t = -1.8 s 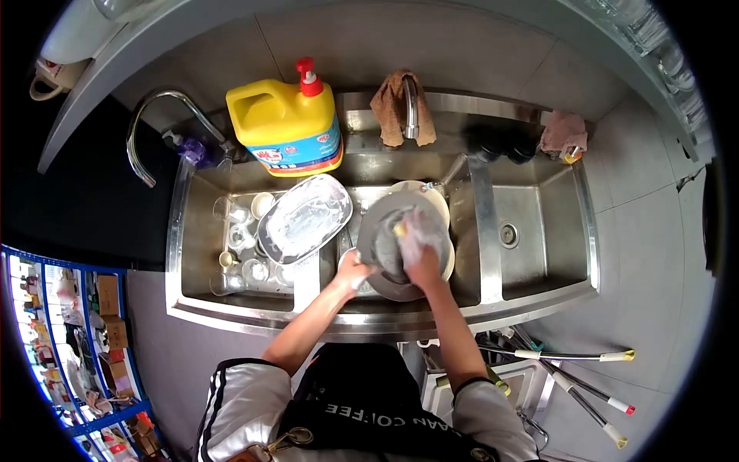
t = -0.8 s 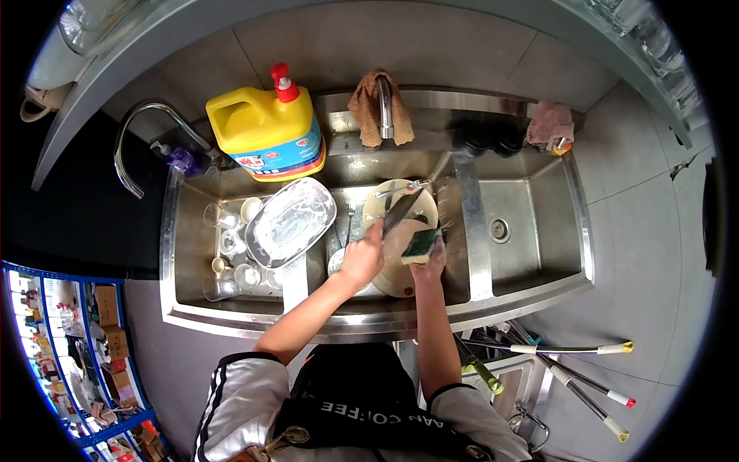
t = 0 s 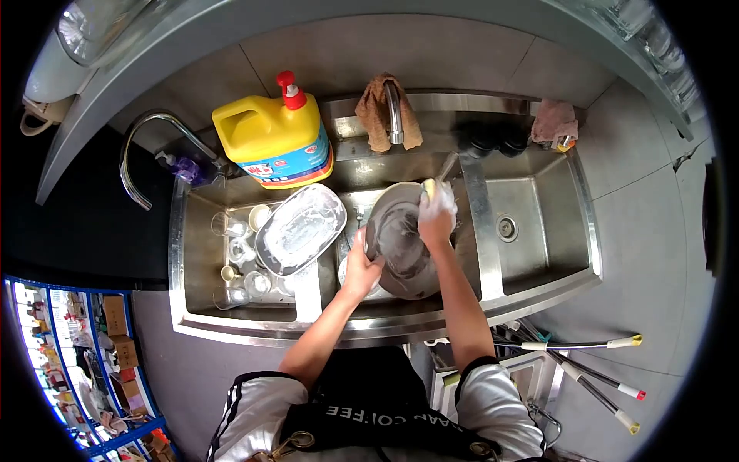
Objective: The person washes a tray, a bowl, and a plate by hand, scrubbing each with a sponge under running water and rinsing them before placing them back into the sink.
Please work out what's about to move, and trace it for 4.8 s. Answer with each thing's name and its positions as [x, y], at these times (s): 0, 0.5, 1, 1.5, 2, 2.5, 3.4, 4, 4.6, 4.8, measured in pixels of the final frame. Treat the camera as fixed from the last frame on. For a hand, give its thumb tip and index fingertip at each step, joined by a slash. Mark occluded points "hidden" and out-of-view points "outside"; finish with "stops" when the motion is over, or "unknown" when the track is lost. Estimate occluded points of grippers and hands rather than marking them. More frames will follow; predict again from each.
gray round plate: [404, 240] [392, 218] [397, 246] [398, 253] [384, 243] [389, 243] [404, 236] [394, 233] [389, 243] [386, 249]
green and yellow sponge: [433, 192] [444, 232] [415, 192] [404, 210] [383, 237] [447, 238] [402, 248] [442, 242] [392, 225] [409, 211]
left hand: [381, 257]/[374, 227] [362, 249]/[366, 232] [373, 258]/[375, 246] [372, 263]/[371, 261] [355, 262]/[358, 255] [361, 257]/[361, 248] [397, 215]/[401, 217] [370, 243]/[371, 235] [383, 281]/[386, 265] [384, 288]/[386, 273]
right hand: [424, 196]/[436, 181] [427, 227]/[431, 215] [407, 201]/[412, 185] [398, 228]/[409, 205] [376, 252]/[385, 235] [436, 242]/[441, 229] [410, 254]/[407, 239] [431, 244]/[442, 227] [395, 233]/[394, 224] [400, 226]/[399, 220]

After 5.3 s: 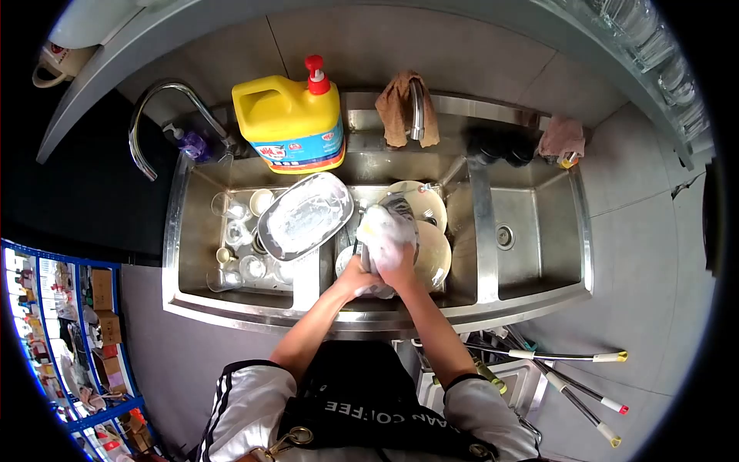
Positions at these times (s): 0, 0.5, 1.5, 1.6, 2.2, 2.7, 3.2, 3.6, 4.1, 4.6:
gray round plate: [388, 240] [384, 227] [383, 247] [374, 230] [395, 230] [387, 247] [381, 242] [379, 234] [388, 231] [311, 232]
green and yellow sponge: [378, 231] [399, 231] [403, 203] [428, 223] [454, 215] [425, 183] [418, 212] [424, 220] [410, 262] [380, 231]
left hand: [384, 282]/[388, 271] [382, 263]/[384, 253] [367, 269]/[367, 251] [356, 255]/[355, 239] [353, 235]/[360, 219] [373, 229]/[378, 220] [368, 234]/[369, 223] [366, 234]/[365, 225] [379, 258]/[372, 252] [305, 274]/[307, 270]
right hand: [385, 231]/[384, 220] [395, 241]/[398, 230] [401, 217]/[401, 208] [417, 226]/[418, 221] [444, 228]/[442, 214] [426, 194]/[428, 187] [408, 217]/[410, 210] [410, 229]/[415, 216] [416, 238]/[410, 232] [401, 214]/[381, 214]

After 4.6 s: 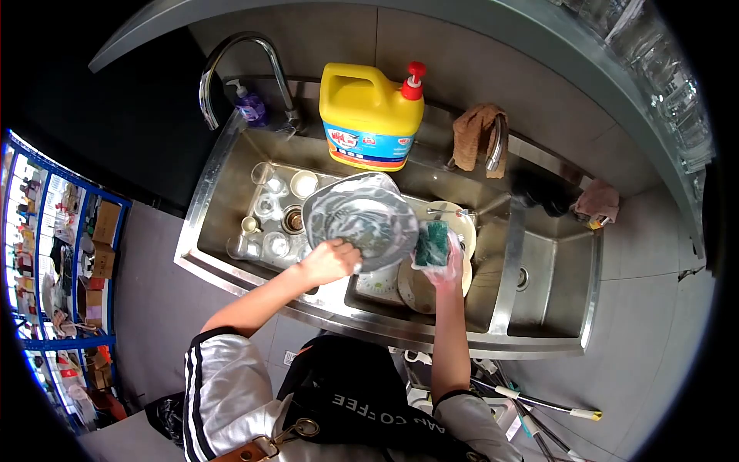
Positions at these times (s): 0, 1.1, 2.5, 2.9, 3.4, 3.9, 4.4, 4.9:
gray round plate: [363, 228] [345, 219] stops
green and yellow sponge: [432, 244] [449, 278] [468, 314] [470, 286] [452, 261] [440, 240] [441, 258] [461, 241]
beige plate with red logo: [430, 281] [430, 281] [443, 277] [449, 273] [436, 258] [440, 263] [437, 259] [443, 265]
left hand: [349, 267]/[352, 263] [360, 292]/[366, 267] [430, 273]/[431, 266] [425, 284]/[430, 270] [413, 283]/[420, 267] [416, 286]/[423, 271] [416, 285]/[424, 270] [420, 289]/[427, 275]
right hand: [454, 234]/[438, 228] [468, 270]/[454, 264] [482, 309]/[473, 301] [467, 296]/[476, 281] [447, 269]/[453, 253] [439, 259]/[440, 249] [440, 268]/[447, 252] [448, 257]/[451, 246]

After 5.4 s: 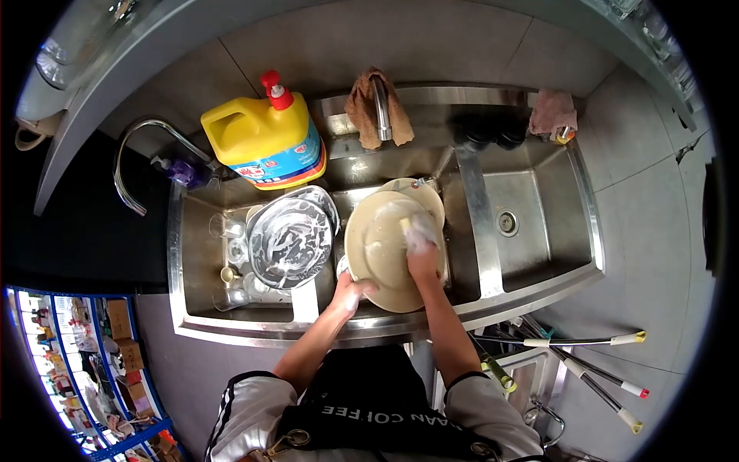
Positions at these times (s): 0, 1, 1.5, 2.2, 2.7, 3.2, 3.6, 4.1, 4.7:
green and yellow sponge: [411, 228] [413, 239] [362, 227] [400, 206] [396, 203] [386, 209] [396, 229] [406, 219] [395, 249]
beige plate with red logo: [393, 251] [385, 249] [402, 249] [397, 250] [398, 243] [390, 249] [380, 240] stops
left hand: [374, 287]/[376, 269] [362, 280]/[363, 261] [376, 278]/[382, 267] [374, 284]/[379, 270] [372, 281]/[377, 265] [363, 287]/[368, 275] [358, 278]/[362, 263] [366, 274]/[370, 257] [364, 269]/[366, 257]
right hand: [408, 242]/[406, 231] [421, 233]/[422, 226] [365, 231]/[365, 219] [382, 227]/[381, 215] [390, 222]/[389, 215] [393, 214]/[397, 200] [392, 237]/[391, 222] [396, 237]/[394, 226] [396, 262]/[393, 247]

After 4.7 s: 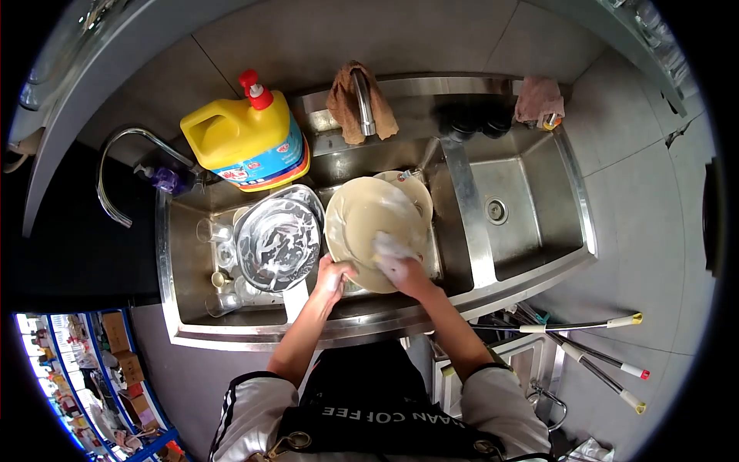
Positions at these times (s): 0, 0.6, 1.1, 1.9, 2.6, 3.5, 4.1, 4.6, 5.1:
green and yellow sponge: [385, 245] [397, 225] [399, 216] [403, 233] [421, 243] [391, 215] hidden hidden [456, 218]
beige plate with red logo: [374, 234] [384, 239] [378, 235] [380, 238] [380, 235] [382, 243] [389, 223] [397, 229] [383, 234]
left hand: [354, 266]/[355, 254] [358, 276]/[362, 258] [350, 270]/[354, 256] [357, 268]/[360, 253] [349, 268]/[355, 252] [349, 277]/[355, 262] [361, 273]/[362, 249] [356, 213]/[365, 205] [348, 255]/[348, 234]
right hand: [386, 258]/[382, 243] [400, 241]/[400, 231] [400, 245]/[399, 234] [392, 256]/[394, 244] [410, 261]/[411, 252] [386, 238]/[393, 222] [423, 254]/[423, 243] [439, 246]/[437, 228] [441, 220]/[442, 214]

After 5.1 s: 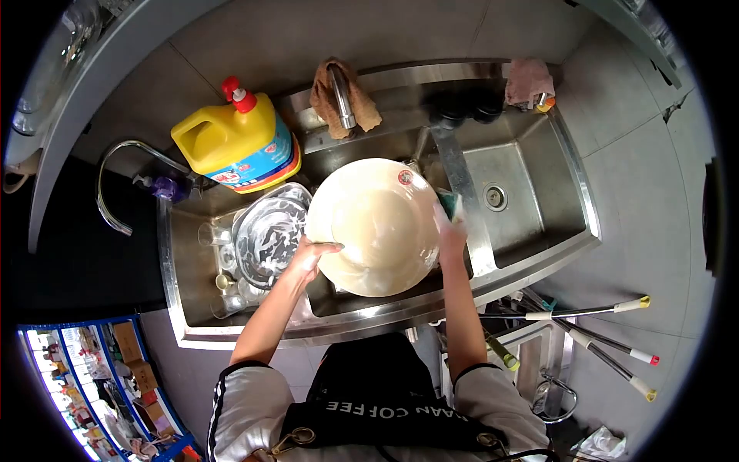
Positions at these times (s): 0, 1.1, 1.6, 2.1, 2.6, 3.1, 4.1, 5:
green and yellow sponge: [448, 206] [389, 217] [370, 227] [400, 217] [374, 239] [399, 235] [380, 199] [385, 266]
beige plate with red logo: [374, 226] [390, 238] [381, 232] [375, 226] [376, 216] [376, 228] [382, 234] [384, 237]
left hand: [340, 249]/[339, 228] [368, 262]/[367, 253] [361, 256]/[360, 246] [357, 257]/[356, 244] [356, 237]/[354, 229] [354, 248]/[353, 239] [357, 265]/[360, 254] [361, 249]/[362, 243]
right hand: [433, 208]/[434, 202] [383, 231]/[386, 216] [376, 242]/[372, 230] [391, 237]/[388, 231] [373, 259]/[375, 249] [411, 226]/[417, 214] [372, 210]/[383, 187] [382, 275]/[390, 253]

